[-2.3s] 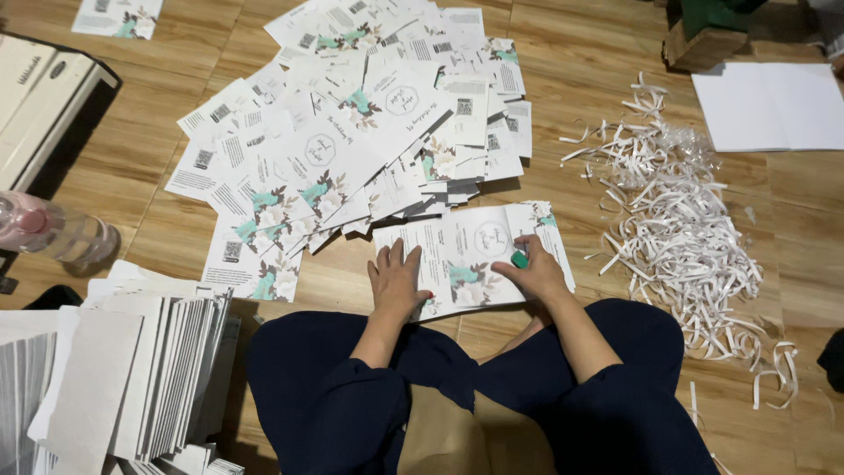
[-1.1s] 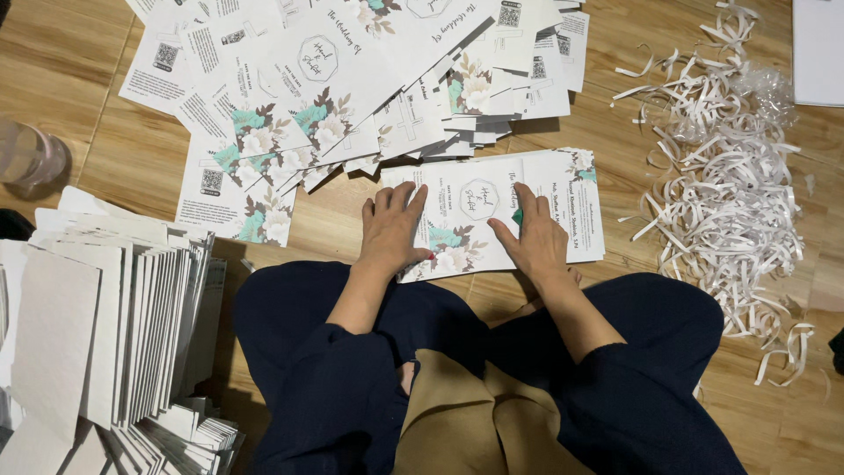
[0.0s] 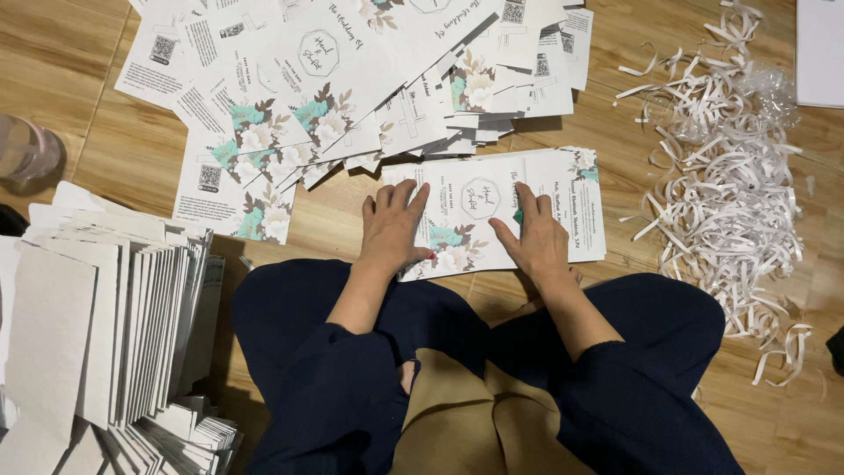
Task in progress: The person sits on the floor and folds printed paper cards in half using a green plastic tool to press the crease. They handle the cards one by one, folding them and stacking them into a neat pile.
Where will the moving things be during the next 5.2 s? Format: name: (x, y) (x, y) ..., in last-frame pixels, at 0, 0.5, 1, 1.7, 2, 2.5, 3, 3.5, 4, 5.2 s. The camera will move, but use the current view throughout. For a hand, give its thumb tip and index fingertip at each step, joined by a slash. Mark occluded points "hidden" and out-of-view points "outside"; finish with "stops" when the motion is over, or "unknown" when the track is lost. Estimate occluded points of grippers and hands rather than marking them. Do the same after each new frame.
green plastic creasing tool: (518, 215) (517, 216) (521, 223) (527, 232) (529, 235) (526, 210) (545, 237) (536, 220) (520, 250) (521, 204)
floral wedding invitation card: (472, 214) (472, 214) (473, 212) (483, 212) (478, 210) (480, 208) (486, 214) (494, 213) (489, 210) (477, 212)
left hand: (429, 258)/(423, 190) (428, 257)/(425, 190) (417, 250)/(426, 189) (477, 234)/(481, 206) (467, 230)/(501, 192) (469, 225)/(503, 192) (507, 254)/(527, 223) (527, 264)/(521, 210) (502, 254)/(532, 208) (494, 235)/(507, 205)
right hand: (490, 220)/(518, 186) (491, 220)/(518, 188) (491, 220)/(517, 187) (524, 226)/(520, 194) (529, 245)/(535, 235) (533, 220)/(533, 212) (544, 245)/(548, 231) (540, 231)/(540, 214) (539, 254)/(531, 248) (533, 212)/(528, 204)

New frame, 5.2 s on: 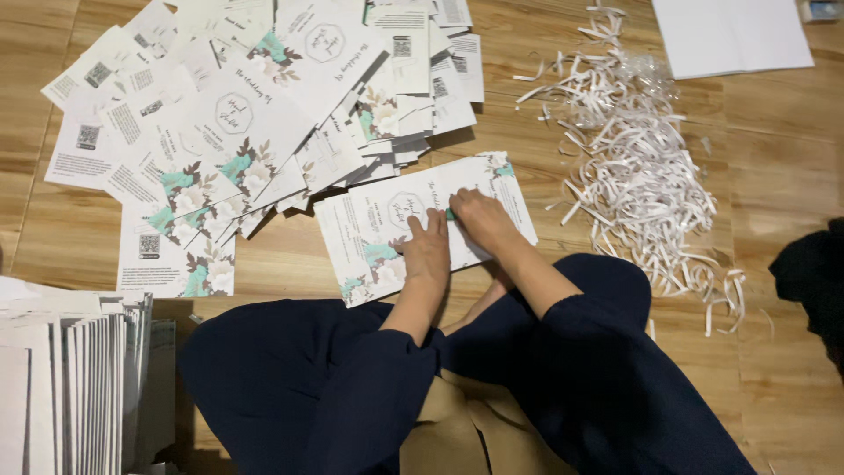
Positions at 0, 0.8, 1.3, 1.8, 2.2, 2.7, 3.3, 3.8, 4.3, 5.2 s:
green plastic creasing tool: (451, 212) (468, 194) (465, 256) (527, 321) (527, 326) (483, 274) (522, 234) (538, 232) (521, 234) (440, 212)
floral wedding invitation card: (409, 227) (407, 224) (406, 230) (441, 234) (348, 108) (186, 120) (236, 145) (184, 195) stops
floral wedding invitation card: hidden hidden hidden hidden (432, 290) (431, 244) (425, 227) (426, 221) (421, 222) (398, 222)
left hand: (434, 246)/(440, 216) (430, 268)/(425, 235) (428, 293)/(418, 259) (396, 255)/(390, 243) (204, 192)/(185, 135) (122, 178)/(91, 155) (313, 217)/(258, 191) (365, 278)/(352, 228) (392, 247)/(379, 231) (358, 260)/(343, 207)
right hand: (464, 217)/(457, 211) (473, 197)/(473, 189) (446, 266)/(458, 261) (495, 318)/(507, 315) (495, 316)/(504, 317) (460, 283)/(466, 277) (505, 243)/(521, 228) (513, 241)/(542, 231) (498, 243)/(510, 232) (415, 237)/(428, 189)

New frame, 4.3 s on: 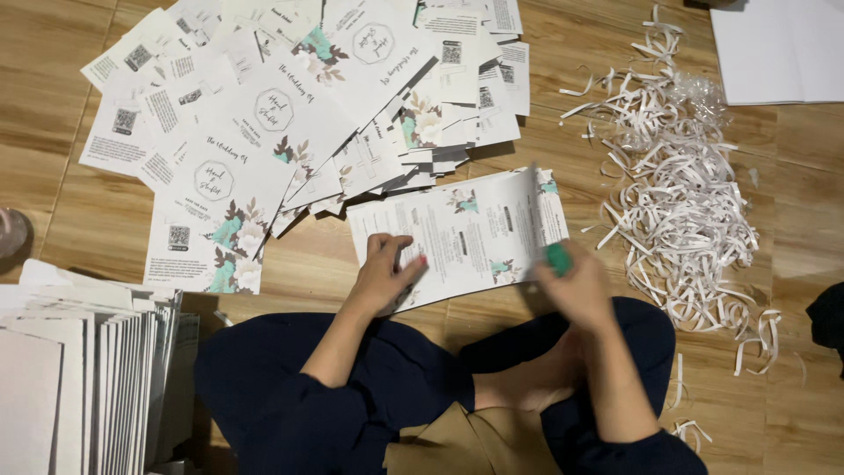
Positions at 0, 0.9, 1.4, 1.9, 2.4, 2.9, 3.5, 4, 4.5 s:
green plastic creasing tool: (558, 259) (477, 230) (470, 232) (468, 232) (468, 232) hidden hidden (498, 275) (472, 179)
floral wedding invitation card: (455, 237) (434, 237) stops
left hand: (424, 262)/(411, 242) (389, 273)/(379, 217) (390, 281)/(378, 218) (389, 281)/(379, 218) (389, 281)/(379, 218) (388, 280)/(380, 219) (425, 277)/(445, 240) (444, 257)/(461, 222) (438, 256)/(459, 223)
right hand: (533, 266)/(546, 255) (449, 253)/(467, 205) (442, 256)/(462, 206) (441, 256)/(461, 207) (442, 254)/(462, 208) (443, 248)/(460, 209) (452, 244)/(462, 206) (500, 284)/(496, 271) (475, 189)/(475, 176)

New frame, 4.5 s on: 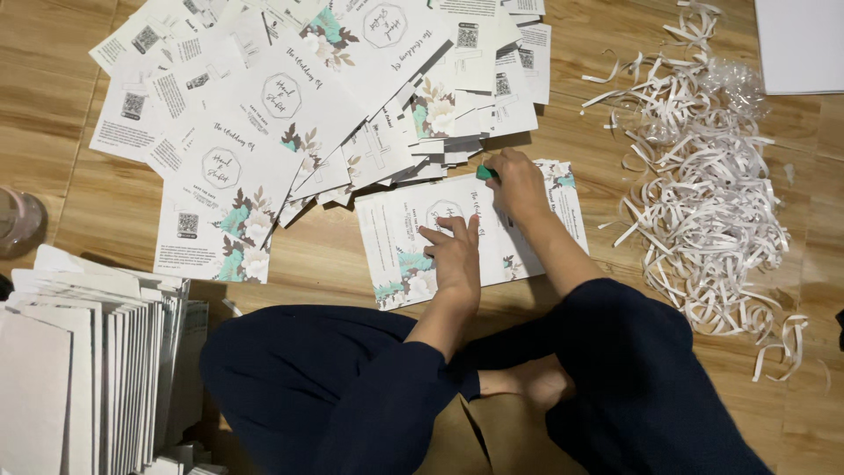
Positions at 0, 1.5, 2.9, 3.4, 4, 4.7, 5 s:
green plastic creasing tool: (485, 173) (565, 236) (530, 230) (501, 234) stops
floral wedding invitation card: (446, 232) (291, 107) (206, 196) stops
floral wedding invitation card: hidden (466, 238) (483, 237) (461, 241) (455, 242) stops
left hand: (448, 252)/(471, 217) (281, 175)/(218, 164) (407, 273)/(396, 224) (418, 282)/(406, 220) (416, 287)/(403, 220) stops
right hand: (488, 183)/(489, 170) (540, 248)/(577, 227) (499, 242)/(530, 215) (468, 245)/(507, 203) (460, 247)/(499, 203) stops

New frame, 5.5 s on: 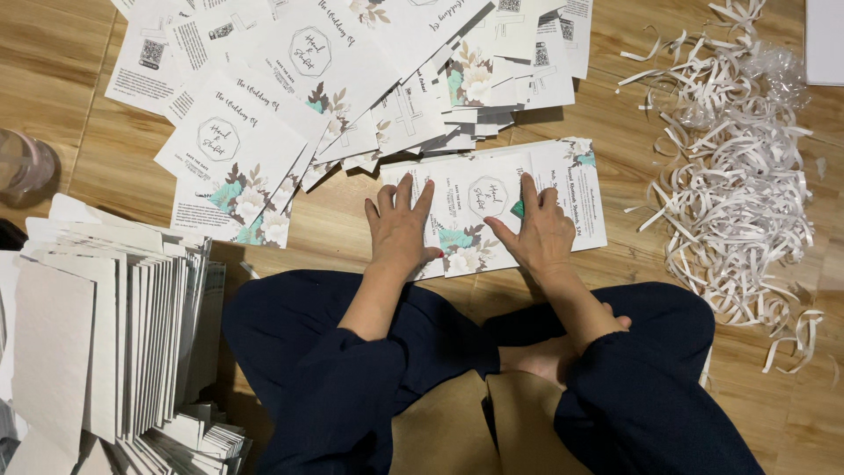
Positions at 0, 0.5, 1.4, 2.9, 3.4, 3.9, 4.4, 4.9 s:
green plastic creasing tool: (518, 208) (517, 208) hidden (571, 251) (591, 223) (595, 225) (583, 225) (489, 246)
floral wedding invitation card: (480, 214) (480, 214) (471, 214) (472, 210) (471, 194) (218, 27) (232, 71) (232, 71)
floral wedding invitation card: hidden hidden hidden hidden (531, 219) (494, 217) (482, 224) (466, 222)
left hand: (436, 257)/(428, 187) (437, 257)/(428, 187) (492, 242)/(506, 190) (502, 264)/(506, 195) (471, 236)/(498, 195) (353, 164)/(348, 99) (462, 231)/(460, 224) (462, 229)/(463, 222)
right hand: (486, 220)/(526, 176) (486, 220)/(526, 177) (516, 229)/(514, 192) (573, 255)/(568, 244) (573, 221)/(590, 209) (573, 230)/(602, 220) (551, 238)/(567, 213) (455, 254)/(476, 221)

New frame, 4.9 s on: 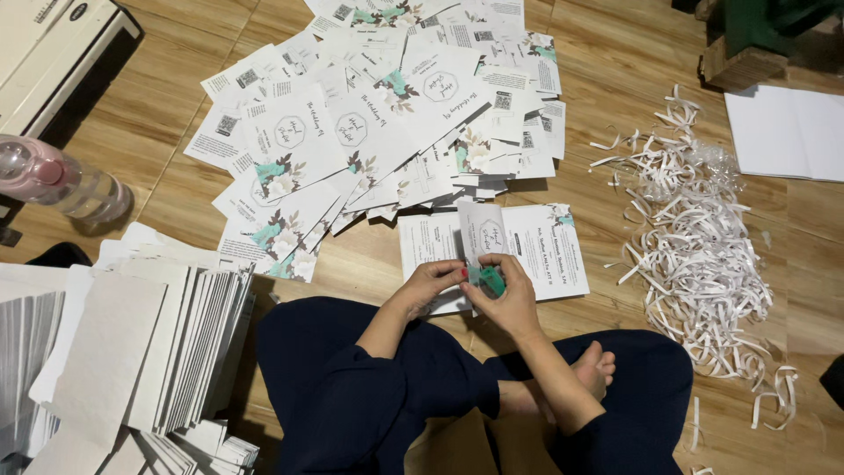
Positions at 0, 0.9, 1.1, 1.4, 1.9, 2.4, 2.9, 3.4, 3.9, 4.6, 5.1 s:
green plastic creasing tool: (492, 280) (554, 257) (508, 253) (544, 256) (526, 250) (526, 249) (525, 250) (530, 252) (528, 254) (525, 258) (545, 300)
floral wedding invitation card: (475, 251) (458, 254) (458, 255) (493, 253) (484, 253) (484, 250) (484, 249) (483, 251) (484, 249) (493, 249) (492, 245)
left hand: (468, 270)/(469, 266) (421, 275)/(420, 278) (423, 276)/(421, 280) (445, 284)/(433, 245) (447, 292)/(438, 242) (448, 292)/(438, 241) (449, 292)/(439, 240) (448, 292)/(439, 240) (465, 280)/(488, 253) (481, 274)/(505, 246) (478, 272)/(506, 246)
right hand: (463, 286)/(481, 259) (518, 259)/(547, 247) (478, 259)/(497, 251) (518, 261)/(538, 251) (506, 259)/(523, 233) (503, 261)/(521, 233) (502, 263)/(520, 233) (501, 262)/(519, 235) (502, 263)/(518, 233) (535, 264)/(530, 259) (550, 301)/(549, 298)

